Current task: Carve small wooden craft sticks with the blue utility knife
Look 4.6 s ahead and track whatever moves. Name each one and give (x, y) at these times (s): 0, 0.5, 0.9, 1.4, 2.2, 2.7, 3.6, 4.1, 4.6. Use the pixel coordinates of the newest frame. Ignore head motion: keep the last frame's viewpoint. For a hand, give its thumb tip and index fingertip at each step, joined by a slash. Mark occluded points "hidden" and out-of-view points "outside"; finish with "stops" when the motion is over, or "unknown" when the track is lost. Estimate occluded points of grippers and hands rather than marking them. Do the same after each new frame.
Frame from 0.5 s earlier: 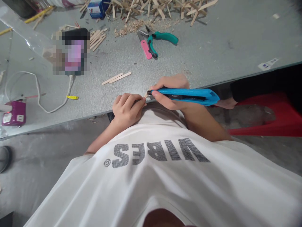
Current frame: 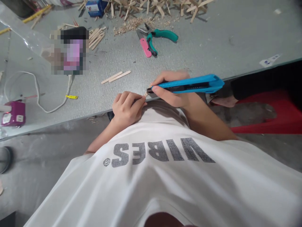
blue utility knife: (187, 85) (191, 84) (190, 85) (189, 91) (193, 79) (189, 87) (187, 92) (198, 72) (191, 80)
right hand: (150, 89)/(151, 91) (153, 85)/(153, 89) (152, 87)/(152, 91) (147, 94)/(151, 93) (152, 85)/(153, 88) (150, 89)/(151, 91) (149, 94)/(152, 96) (154, 80)/(157, 85) (150, 87)/(153, 92)

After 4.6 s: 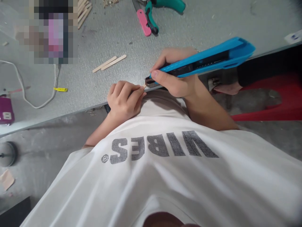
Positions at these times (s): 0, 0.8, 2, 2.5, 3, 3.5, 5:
blue utility knife: (201, 62) (197, 69) (200, 54) (203, 57) (205, 56) (195, 69) (198, 58)
wooden craft stick: (144, 86) (144, 86) (149, 82) (149, 82) (152, 83) (151, 84) (148, 82)
left hand: (144, 94)/(142, 90) (144, 94)/(143, 90) (152, 102)/(151, 82) (151, 102)/(151, 84) (153, 103)/(156, 84) (153, 103)/(149, 86) (153, 102)/(149, 87)
right hand: (149, 74)/(153, 80) (147, 83)/(151, 84) (168, 38)/(157, 60) (178, 34)/(160, 57) (191, 43)/(166, 51) (162, 60)/(166, 64) (150, 67)/(149, 60)

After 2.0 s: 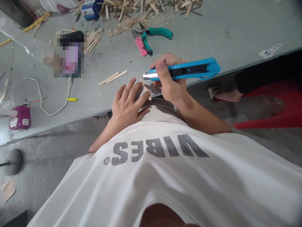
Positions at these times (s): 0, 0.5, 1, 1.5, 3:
blue utility knife: (184, 71) (186, 73) (187, 73) (180, 82) (184, 74)
right hand: (157, 61)/(152, 75) (164, 59)/(154, 72) (173, 65)/(158, 68) (154, 76)/(159, 79) (146, 81)/(146, 75)

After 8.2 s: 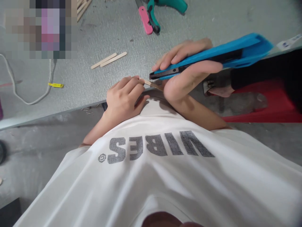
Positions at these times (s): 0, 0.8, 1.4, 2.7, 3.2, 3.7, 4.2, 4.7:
blue utility knife: (211, 58) (206, 60) (206, 60) (204, 68) (204, 74) (205, 75) (207, 76) (215, 71)
right hand: (222, 59)/(169, 66) (206, 75)/(164, 67) (204, 65)/(165, 66) (194, 61)/(160, 73) (198, 66)/(161, 76) (208, 78)/(163, 77) (213, 84)/(165, 77) (226, 82)/(172, 70)

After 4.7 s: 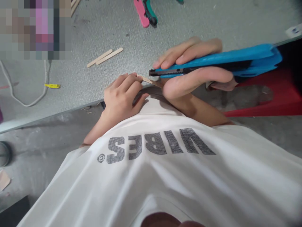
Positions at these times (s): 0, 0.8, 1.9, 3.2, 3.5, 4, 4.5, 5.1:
blue utility knife: (216, 63) (208, 60) (206, 63) (207, 74) (208, 72) (213, 64) (213, 52) (229, 50)
left hand: (148, 96)/(143, 89) (148, 97)/(143, 89) (148, 96)/(143, 89) (149, 96)/(143, 89) (148, 96)/(143, 87) (149, 95)/(142, 88) (147, 90)/(141, 78) (129, 81)/(135, 81)
right hand: (229, 75)/(170, 65) (198, 65)/(160, 65) (205, 56)/(159, 65) (216, 86)/(173, 71) (211, 93)/(170, 69) (225, 55)/(174, 66) (208, 44)/(172, 60) (242, 48)/(188, 58)

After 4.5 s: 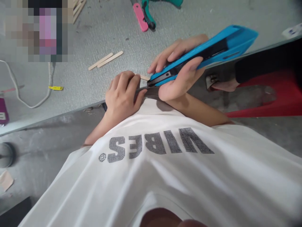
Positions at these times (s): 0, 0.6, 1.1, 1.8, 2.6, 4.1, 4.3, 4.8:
blue utility knife: (204, 55) (222, 52) (197, 4) (111, 35) (117, 38) stops
wooden craft stick: (144, 78) (142, 82) (112, 57) (95, 52) (102, 10) (100, 6) (101, 7) (104, 14)
pink folding knife: (140, 15) (140, 15) (140, 15) (140, 15) (126, 7) (136, 49) (137, 50) (139, 55)
left hand: (147, 91)/(141, 79) (129, 83)/(135, 83) (114, 66)/(112, 75) (107, 60)/(99, 62) (111, 18)/(107, 27) (112, 27)/(104, 33) (113, 29)/(105, 34) (116, 37)/(109, 44)
right hand: (202, 47)/(170, 62) (235, 50)/(186, 60) (179, 21)/(159, 33) (119, 47)/(118, 43) (134, 18)/(137, 17) (98, 25)/(115, 36) (99, 26)/(116, 37) (101, 33)/(125, 37)

